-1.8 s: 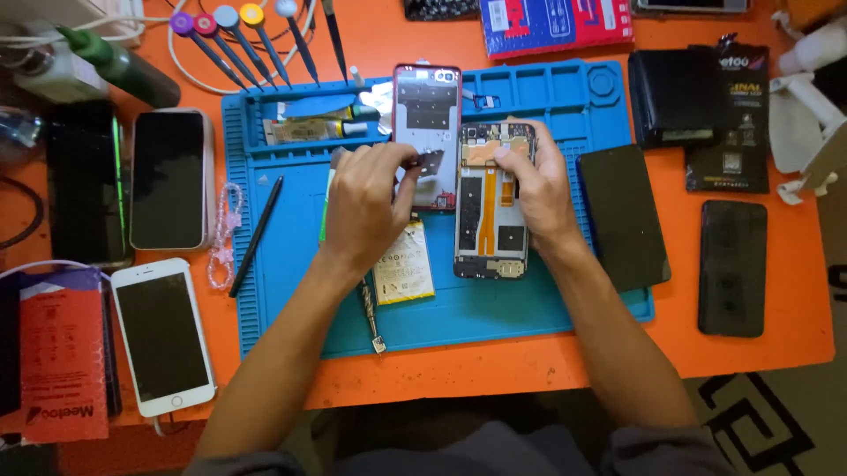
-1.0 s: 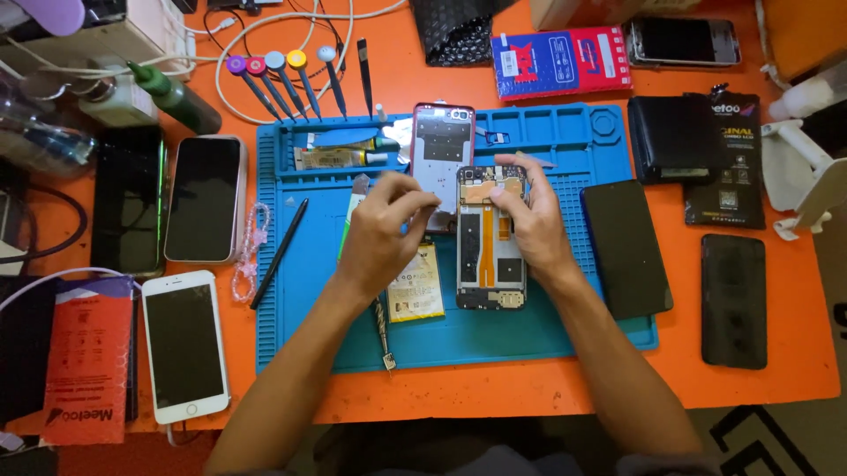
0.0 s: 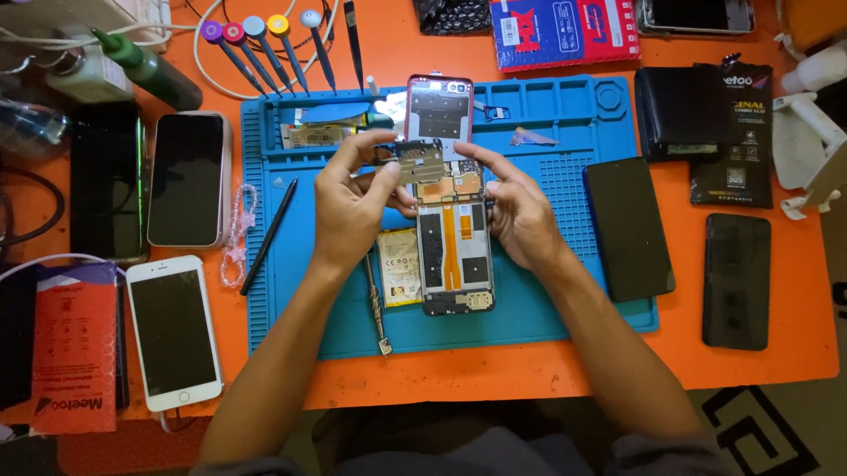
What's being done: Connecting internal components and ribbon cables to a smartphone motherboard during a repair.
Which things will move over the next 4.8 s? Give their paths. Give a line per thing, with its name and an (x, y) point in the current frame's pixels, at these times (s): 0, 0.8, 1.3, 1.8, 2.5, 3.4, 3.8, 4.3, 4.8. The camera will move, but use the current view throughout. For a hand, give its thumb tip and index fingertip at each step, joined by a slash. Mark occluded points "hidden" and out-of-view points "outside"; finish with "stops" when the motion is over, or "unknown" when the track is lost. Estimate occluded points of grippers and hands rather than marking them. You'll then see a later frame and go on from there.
open smartphone chassis with motherboard: (454, 238) (474, 216) (438, 204) (438, 203) (439, 206) (437, 201) (440, 203) (444, 207) (447, 208)
left hand: (389, 165)/(394, 137) (393, 158)/(396, 153) (424, 189)/(414, 136) (425, 194)/(414, 139) (429, 193)/(416, 137) (426, 190)/(414, 135) (430, 194)/(417, 135) (431, 199)/(421, 140) (430, 201)/(423, 142)
right hand: (490, 188)/(460, 138) (519, 171)/(497, 115) (477, 210)/(486, 116) (475, 205)/(487, 114) (484, 194)/(486, 116) (474, 202)/(484, 118) (484, 190)/(486, 121) (492, 178)/(491, 126) (495, 175)/(492, 130)

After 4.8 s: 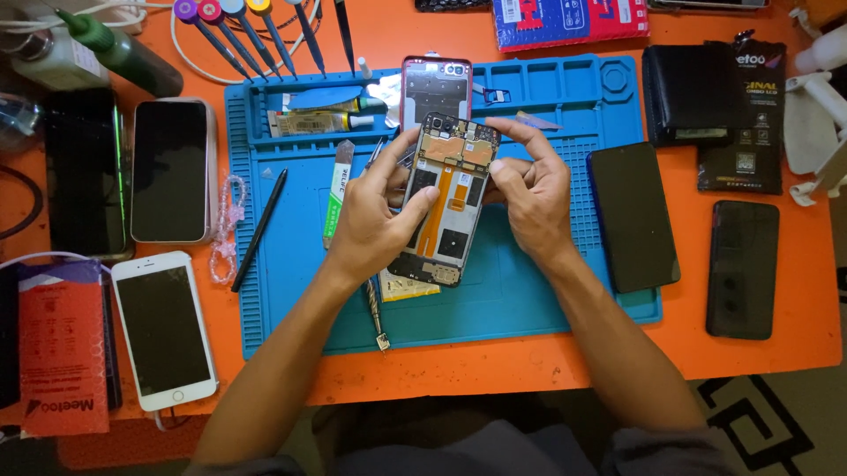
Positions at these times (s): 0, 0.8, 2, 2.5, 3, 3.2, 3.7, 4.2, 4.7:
open smartphone chassis with motherboard: (445, 200) (442, 202) (432, 219) (435, 220) (435, 219) (437, 219) (417, 230) (415, 240) (416, 239)
left hand: (427, 192)/(419, 129) (428, 193)/(420, 132) (429, 181)/(426, 130) (428, 184)/(427, 137) (431, 186)/(433, 139) (434, 188)/(435, 140) (450, 196)/(415, 140) (447, 200)/(409, 162) (445, 199)/(410, 162)
right hand: (495, 165)/(492, 116) (495, 165)/(492, 123) (484, 172)/(473, 139) (488, 167)/(476, 140) (487, 170)/(478, 142) (488, 170)/(480, 143) (461, 186)/(450, 156) (458, 193)/(444, 166) (457, 195)/(446, 168)

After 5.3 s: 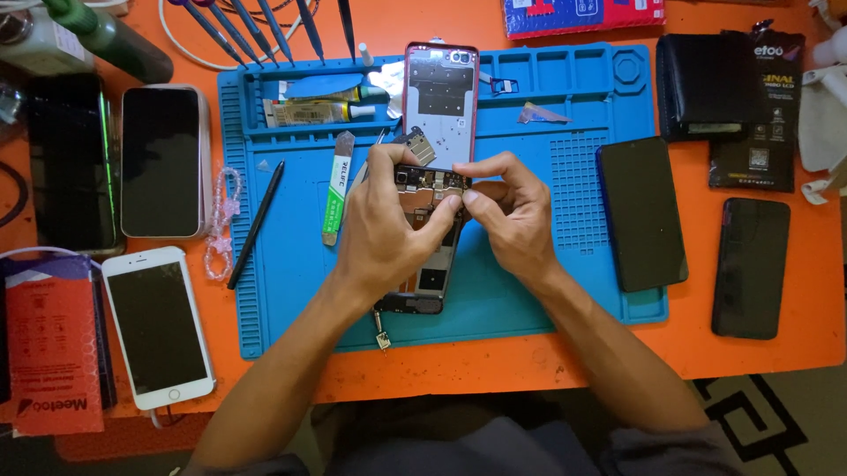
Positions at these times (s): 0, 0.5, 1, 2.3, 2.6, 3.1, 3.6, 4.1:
open smartphone chassis with motherboard: (423, 239) (421, 238) (430, 242) (487, 212) (471, 206) (465, 222) (458, 230) (459, 202)
yellow-edged phone battery: hidden hidden hidden (415, 267) (440, 218) (468, 242) (458, 246) (456, 222)
left hand: (451, 199)/(416, 162) (444, 193)/(417, 159) (430, 191)/(423, 160) (406, 264)/(411, 226) (429, 207)/(430, 171) (462, 222)/(460, 194) (451, 224)/(449, 196) (435, 194)/(439, 183)
right hand: (466, 188)/(456, 164) (463, 191)/(449, 156) (457, 189)/(451, 151) (498, 161)/(496, 119) (496, 151)/(487, 117) (500, 151)/(477, 128) (479, 187)/(469, 138) (481, 175)/(496, 108)

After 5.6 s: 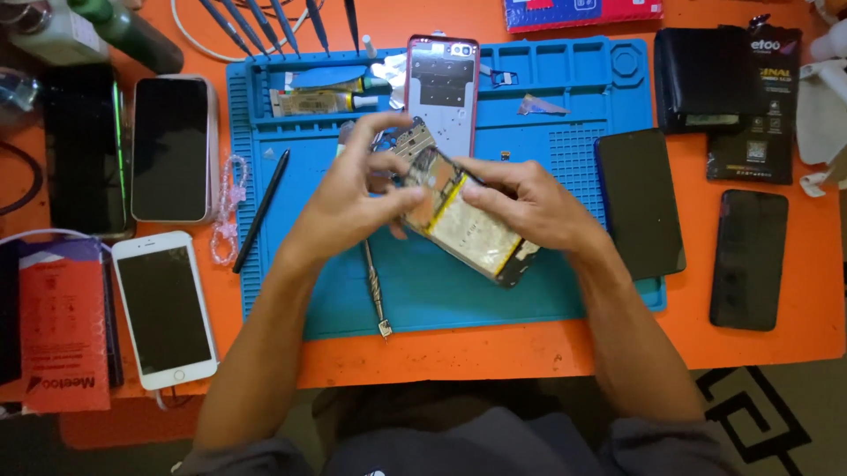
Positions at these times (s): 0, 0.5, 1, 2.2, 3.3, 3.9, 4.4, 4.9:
open smartphone chassis with motherboard: (466, 222) (456, 230) (450, 216) (446, 207) stops
black and silver motherboard cover plate: (410, 143) (406, 155) (410, 155) (400, 136) (382, 134) stops
yellow-edged phone battery: (474, 230) (459, 236) (453, 227) (450, 214) stops
red phone back cover: (442, 107) (442, 107) (439, 105) (439, 117) (426, 137) stops
silver precision screwdriver with black cap: (375, 287) (375, 287) (375, 287) (375, 287) (375, 287) (375, 287) (339, 293) (419, 177)
left hand: (424, 195)/(413, 119) (386, 184)/(387, 179) (397, 163)/(384, 132) (391, 155)/(373, 123) (362, 146)/(362, 111) (337, 181)/(326, 191) (348, 168)/(330, 187) (411, 173)/(416, 166)
right hand: (466, 193)/(448, 163) (456, 277)/(445, 201) (451, 254)/(443, 194) (497, 113)/(488, 104) (453, 170)/(452, 105) (437, 180)/(434, 153) (358, 298)/(372, 288) (433, 179)/(432, 174)

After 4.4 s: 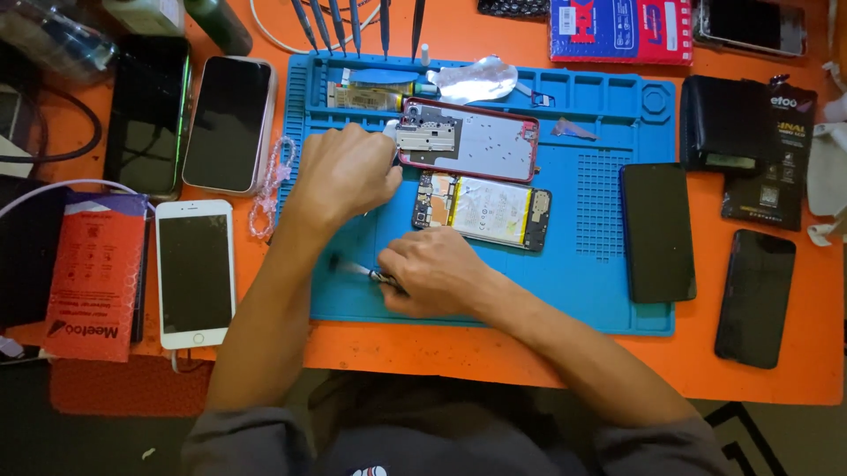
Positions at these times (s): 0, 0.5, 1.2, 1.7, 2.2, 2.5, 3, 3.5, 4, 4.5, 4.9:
silver precision screwdriver with black cap: (372, 274) (461, 171) (420, 121) (406, 113) (409, 116) (408, 115) (402, 115) (433, 161) stops
left hand: (391, 161)/(372, 177) (457, 168)/(464, 162) (452, 134)/(425, 88) (429, 114)/(399, 76) (434, 119)/(405, 79) (432, 118)/(402, 79) (418, 110)/(391, 69) (433, 173)/(430, 173) (443, 176)/(440, 168) stops
right hand: (386, 283)/(400, 276) (474, 178)/(474, 173) (473, 220)/(488, 177) (454, 235)/(451, 176) (456, 235)/(450, 179) (456, 236)/(460, 182) (452, 195)/(460, 180) (463, 178)/(464, 176) (467, 180)/(466, 179) stops

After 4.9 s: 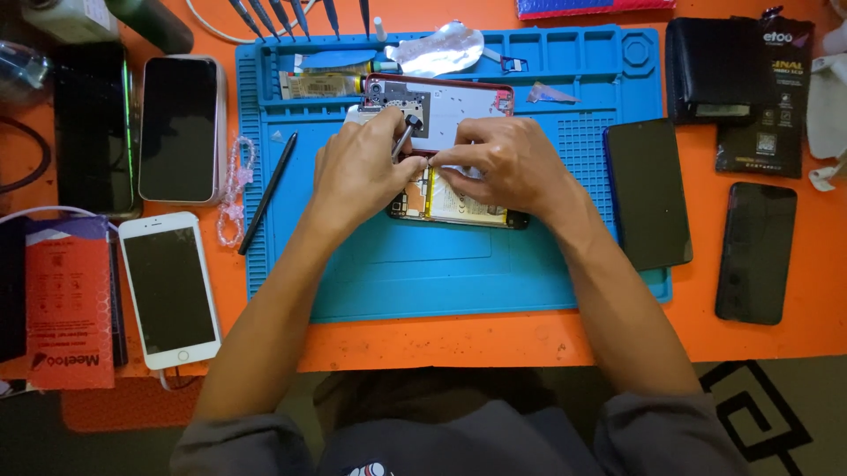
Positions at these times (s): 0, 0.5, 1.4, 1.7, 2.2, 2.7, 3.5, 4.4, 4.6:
right hand: (443, 165)/(434, 163) (436, 163)/(443, 171) (436, 166)/(446, 174) (435, 170)/(446, 177) (434, 173)/(452, 177) (435, 178)/(449, 175) (437, 177)/(448, 174) (433, 183)/(460, 185) (434, 180)/(460, 187)

